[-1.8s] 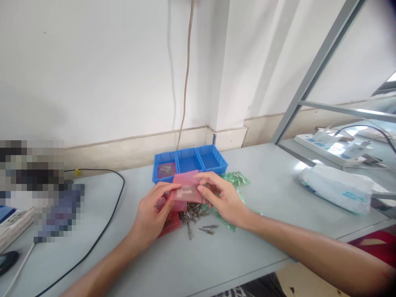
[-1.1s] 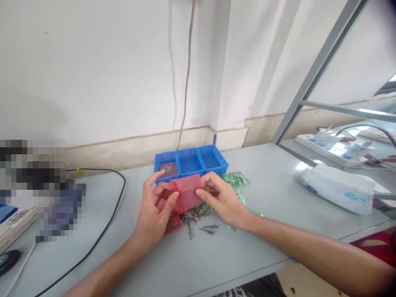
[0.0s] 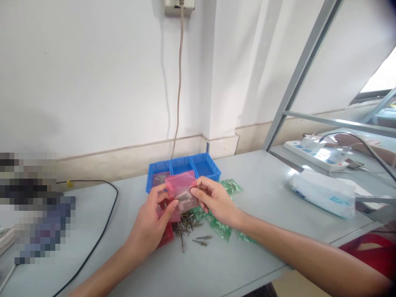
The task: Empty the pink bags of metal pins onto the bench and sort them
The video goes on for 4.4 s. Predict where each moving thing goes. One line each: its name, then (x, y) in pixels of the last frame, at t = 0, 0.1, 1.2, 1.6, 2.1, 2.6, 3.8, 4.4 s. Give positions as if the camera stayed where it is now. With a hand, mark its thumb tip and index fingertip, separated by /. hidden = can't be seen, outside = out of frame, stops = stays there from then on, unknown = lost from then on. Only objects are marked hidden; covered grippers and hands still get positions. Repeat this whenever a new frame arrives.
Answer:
left hand: (175, 200)/(172, 187) (173, 193)/(164, 174) (176, 196)/(176, 198) (180, 200)/(180, 200) (174, 195)/(179, 193) (174, 199)/(180, 191) (175, 195)/(173, 202) (173, 194)/(172, 202)
right hand: (192, 187)/(196, 193) (193, 183)/(197, 188) (194, 187)/(197, 190) (194, 187)/(196, 191) (199, 189)/(193, 188) (196, 191)/(193, 188) (195, 186)/(199, 184) (194, 186)/(196, 188)

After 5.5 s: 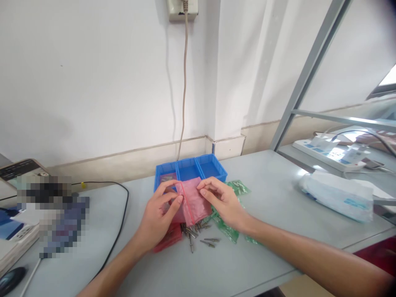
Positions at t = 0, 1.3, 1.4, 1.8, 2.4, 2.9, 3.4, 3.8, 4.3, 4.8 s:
pink bag of metal pins: (193, 200) (189, 189) (176, 179) (160, 173) (167, 177) (169, 179) stops
pink bag of metal pins: (178, 216) (178, 216) (178, 216) (178, 216) (178, 216) (178, 216) (178, 216) (174, 207) (177, 203) (188, 201)
left hand: (180, 197)/(183, 205) (182, 200)/(185, 193) (170, 189)/(172, 182) (153, 181)/(157, 175) (161, 182)/(165, 178) (164, 184)/(165, 183) (165, 185)/(167, 187) (159, 182)/(166, 183) (173, 204)/(182, 198) (180, 198)/(182, 203)
right hand: (202, 189)/(199, 192) (199, 191)/(200, 194) (200, 190)/(199, 190) (200, 191)/(198, 189) (198, 193)/(197, 194) (197, 195)/(197, 198) (193, 228)/(192, 229) (192, 234)/(179, 220) (198, 211)/(186, 206) (199, 200)/(194, 186)

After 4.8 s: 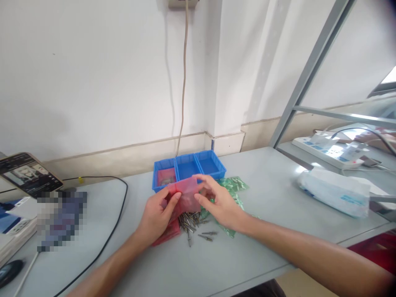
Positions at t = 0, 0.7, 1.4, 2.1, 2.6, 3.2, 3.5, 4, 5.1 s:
pink bag of metal pins: (186, 196) (187, 193) (187, 193) (188, 192) (188, 192) (189, 192) (190, 191) (191, 190) (178, 184)
left hand: (178, 193)/(180, 198) (181, 196)/(184, 196) (183, 201)/(183, 197) (177, 195)/(177, 201) (175, 192)/(176, 198) (181, 200)/(179, 204) (181, 199)/(182, 201) (182, 199)/(180, 204) (177, 193)/(174, 200)
right hand: (197, 195)/(192, 181) (196, 193)/(197, 197) (196, 190)/(197, 196) (195, 191)/(197, 196) (196, 191)/(195, 196) (199, 187)/(201, 194) (198, 188)/(200, 192) (202, 186)/(206, 184) (199, 191)/(190, 192)

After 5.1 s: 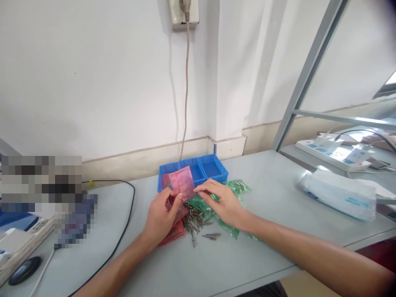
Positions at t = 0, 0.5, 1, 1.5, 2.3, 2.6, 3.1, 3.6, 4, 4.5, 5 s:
pink bag of metal pins: (182, 184) (191, 189) (194, 189) (193, 195) (185, 193) (188, 195) (190, 195) (196, 199) (193, 186) (184, 194) (191, 204)
left hand: (181, 195)/(178, 202) (190, 210)/(192, 201) (182, 200)/(186, 189) (185, 208)/(193, 201) (187, 201)/(187, 195) (185, 197)/(184, 188) (184, 199)/(184, 201) (185, 201)/(188, 202) (181, 204)/(192, 194) (179, 197)/(184, 193) (182, 203)/(184, 193)
right hand: (201, 192)/(193, 193) (194, 209)/(192, 197) (200, 189)/(200, 191) (200, 190)/(201, 197) (200, 200)/(192, 197) (201, 193)/(200, 194) (200, 194)/(201, 197) (202, 188)/(206, 184) (207, 178)/(206, 193) (200, 193)/(195, 195) (198, 195)/(201, 196)

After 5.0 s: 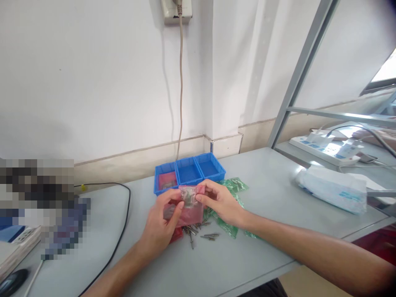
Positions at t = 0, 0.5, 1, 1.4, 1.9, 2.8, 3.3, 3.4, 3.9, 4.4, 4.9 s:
pink bag of metal pins: (189, 205) (157, 175) (165, 176) (165, 178) stops
pink bag of metal pins: (167, 214) (167, 214) (167, 214) (167, 214) (167, 214) (167, 214) (167, 214) (167, 214) (170, 213) (176, 198) (185, 201)
left hand: (179, 205)/(181, 194) (151, 179)/(153, 172) (161, 182)/(165, 177) (164, 183)/(166, 176) (164, 184)/(166, 180) (164, 184)/(167, 183) (164, 184)/(168, 183) (164, 184)/(168, 183) (164, 183)/(167, 182) (175, 198)/(176, 194) (181, 195)/(185, 200)
right hand: (196, 195)/(199, 196) (199, 191)/(198, 181) (199, 194)/(196, 183) (200, 193)/(196, 184) (193, 216)/(192, 217) (189, 222)/(178, 211) (190, 224)/(181, 217) (189, 226)/(181, 219) (192, 221)/(175, 209) (199, 203)/(185, 187) (204, 196)/(192, 191)

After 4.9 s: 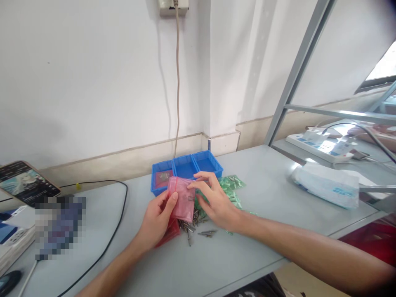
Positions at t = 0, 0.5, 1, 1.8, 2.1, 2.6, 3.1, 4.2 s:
pink bag of metal pins: (182, 199) (189, 191) (189, 191) (190, 193) (189, 192) (189, 194) (186, 197) (187, 199)
left hand: (178, 193)/(183, 198) (174, 201)/(181, 201) (177, 205)/(186, 200) (183, 208)/(188, 199) (181, 206)/(191, 200) (178, 205)/(190, 197) (184, 210)/(194, 198) (183, 202)/(184, 204)
right hand: (201, 194)/(189, 189) (196, 191)/(191, 192) (197, 187)/(195, 192) (197, 187)/(200, 190) (198, 187)/(201, 192) (196, 190)/(194, 189) (199, 189)/(198, 191) (197, 188)/(200, 189)

